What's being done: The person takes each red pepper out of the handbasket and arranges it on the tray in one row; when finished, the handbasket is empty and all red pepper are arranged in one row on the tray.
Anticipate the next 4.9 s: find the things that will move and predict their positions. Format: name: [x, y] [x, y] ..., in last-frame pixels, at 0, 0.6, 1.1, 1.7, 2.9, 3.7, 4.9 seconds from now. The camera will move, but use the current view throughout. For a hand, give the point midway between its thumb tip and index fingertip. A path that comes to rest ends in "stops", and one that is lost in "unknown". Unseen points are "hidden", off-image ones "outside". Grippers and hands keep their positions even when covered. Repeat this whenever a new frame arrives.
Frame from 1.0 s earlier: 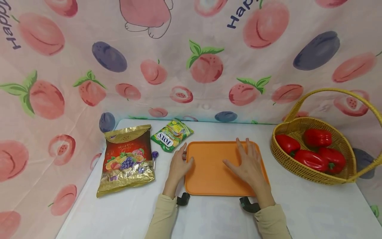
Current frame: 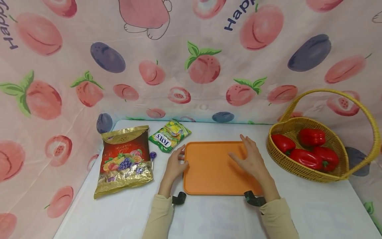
right hand: [236, 144] [243, 139] [254, 132] [268, 127] [282, 133] [283, 139] [289, 133]

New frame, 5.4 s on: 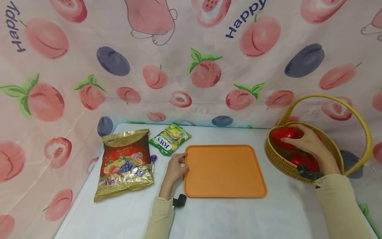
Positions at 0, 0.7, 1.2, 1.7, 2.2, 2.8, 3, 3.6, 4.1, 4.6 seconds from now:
red bell pepper: [285, 136] [270, 132] [251, 136] [236, 140] [221, 144] [210, 144] [207, 144] [201, 146] [198, 145] [197, 146]
right hand: [285, 133] [272, 129] [254, 133] [235, 137] [222, 142] [209, 143] [206, 142] [200, 143] [198, 144] [197, 145]

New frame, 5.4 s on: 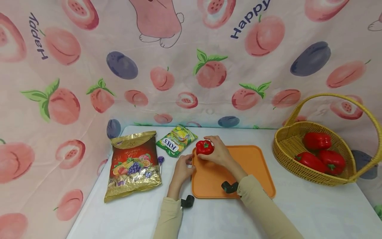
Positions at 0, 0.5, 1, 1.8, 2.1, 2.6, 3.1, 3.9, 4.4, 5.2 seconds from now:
right hand: [203, 146] [205, 143] [218, 136] [241, 134] [251, 135] [269, 134] [280, 135] [290, 138] [296, 143] [300, 155]

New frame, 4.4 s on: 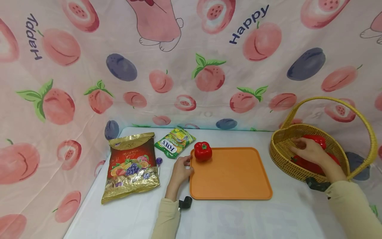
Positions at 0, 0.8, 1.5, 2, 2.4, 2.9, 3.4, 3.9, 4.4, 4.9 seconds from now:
red bell pepper: [307, 164] [309, 164] [300, 159] [291, 150] [290, 147] [289, 143] [288, 142] [287, 139] [285, 139] [276, 137]
right hand: [291, 145] [295, 156] [294, 152] [292, 144] [292, 141] [291, 138] [291, 136] [290, 134] [288, 133] [280, 131]

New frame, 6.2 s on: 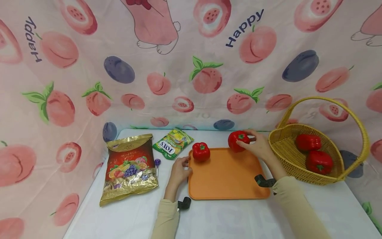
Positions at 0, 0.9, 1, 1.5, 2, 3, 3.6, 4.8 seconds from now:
red bell pepper: [239, 141] [223, 147] [223, 147] [219, 148] stops
right hand: [241, 136] [225, 143] [224, 143] [220, 144] [219, 144] [221, 144] [225, 144] [257, 139]

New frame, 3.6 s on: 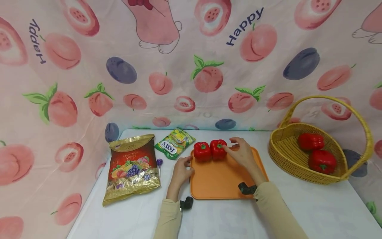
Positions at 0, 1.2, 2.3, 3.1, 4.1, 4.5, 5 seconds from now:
red bell pepper: [311, 142] [311, 142] [311, 142] [307, 137] [303, 143] [299, 146] [294, 148]
right hand: [227, 143] [259, 138] [289, 130] [302, 132] [308, 136] [307, 136] [298, 138]

